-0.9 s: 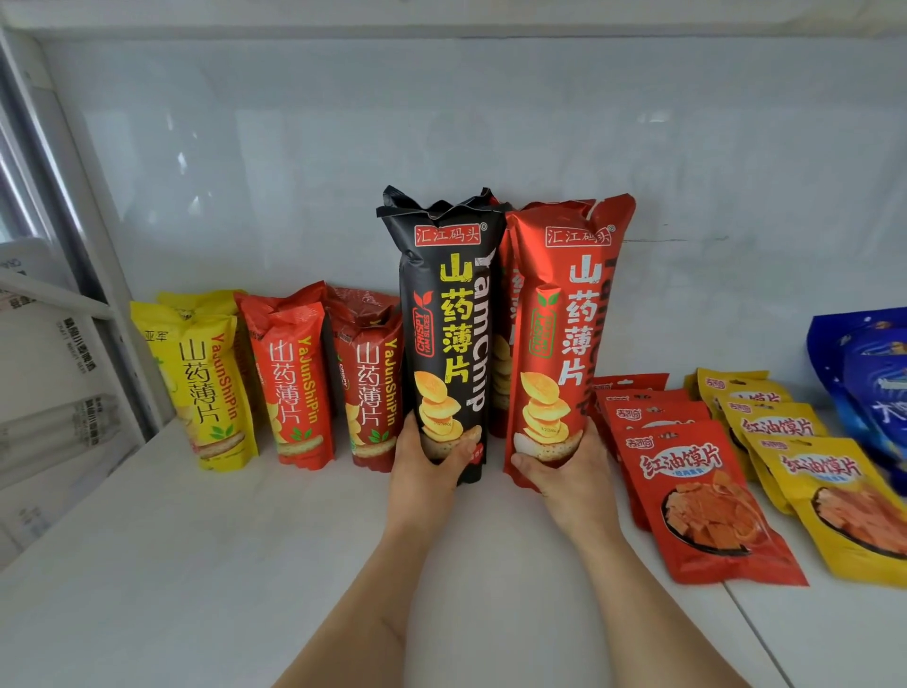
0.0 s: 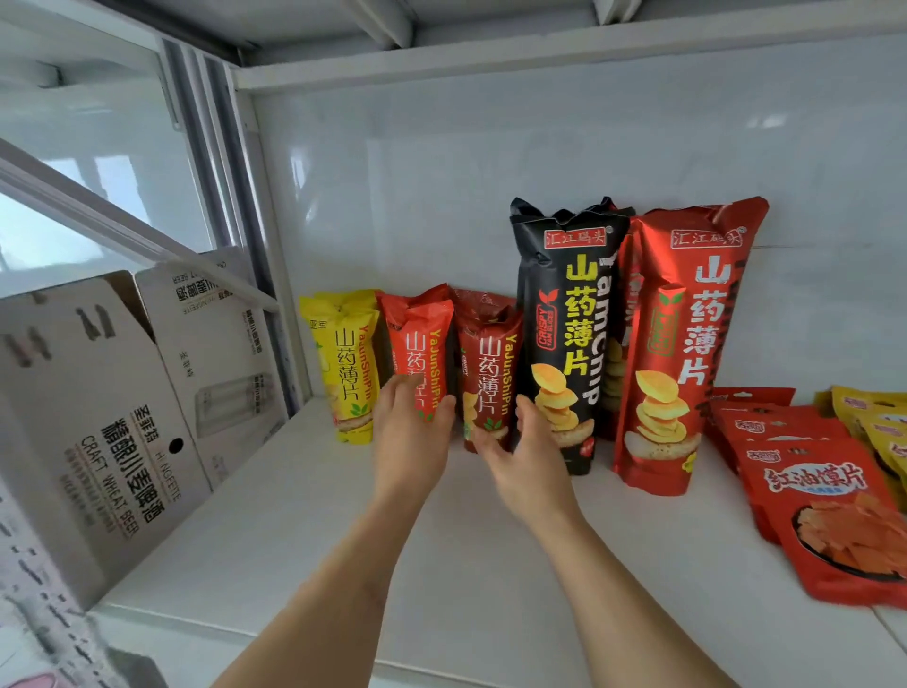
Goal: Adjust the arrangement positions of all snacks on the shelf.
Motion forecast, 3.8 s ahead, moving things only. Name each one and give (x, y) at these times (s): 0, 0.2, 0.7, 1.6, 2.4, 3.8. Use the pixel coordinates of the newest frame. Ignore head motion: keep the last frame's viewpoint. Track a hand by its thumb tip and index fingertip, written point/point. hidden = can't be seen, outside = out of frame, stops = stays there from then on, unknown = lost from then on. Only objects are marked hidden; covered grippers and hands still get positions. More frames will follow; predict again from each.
small bright red yam chip bag: hidden hidden hidden (401, 309) (399, 313) (384, 302)
left hand: (445, 393)/(416, 372) (426, 354)/(405, 328) (431, 318)/(429, 289) (420, 285)/(413, 284) (416, 296)/(427, 287) (370, 366)/(296, 320)
right hand: (471, 424)/(508, 391) (453, 390)/(495, 351) (445, 344)/(468, 318) (446, 293)/(471, 284) (459, 302)/(461, 282) (386, 339)/(402, 300)

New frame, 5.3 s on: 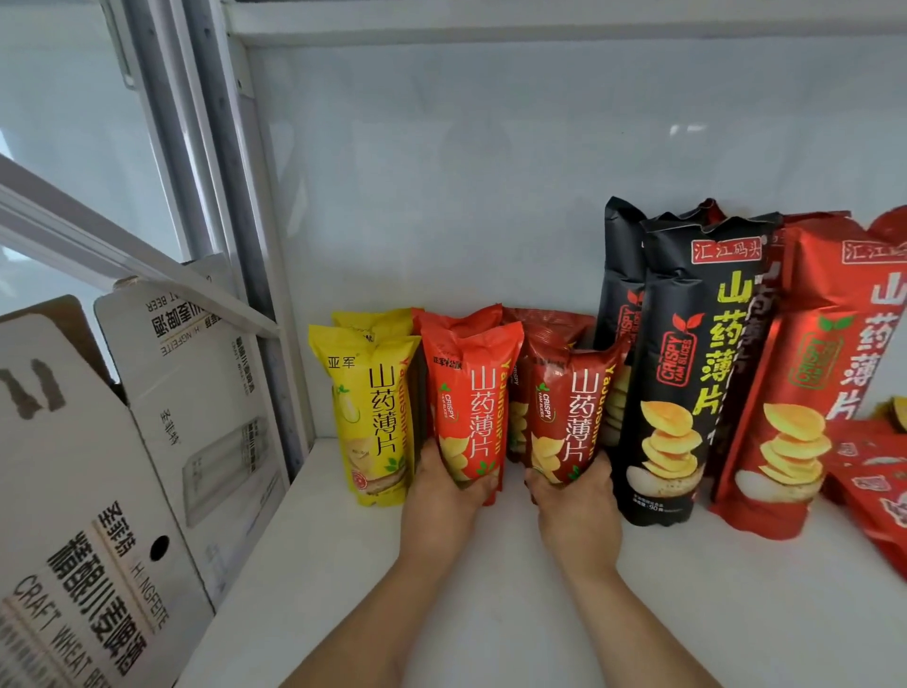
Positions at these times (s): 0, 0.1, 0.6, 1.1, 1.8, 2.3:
left hand: (499, 472)/(444, 434) (496, 474)/(444, 438) (492, 477)/(442, 440) (411, 473)/(364, 458) (395, 485)/(359, 448) (400, 485)/(356, 446)
right hand: (523, 469)/(589, 451) (522, 472)/(581, 454) (519, 475)/(575, 452) (479, 466)/(517, 421) (433, 427)/(492, 406) (421, 429)/(488, 400)

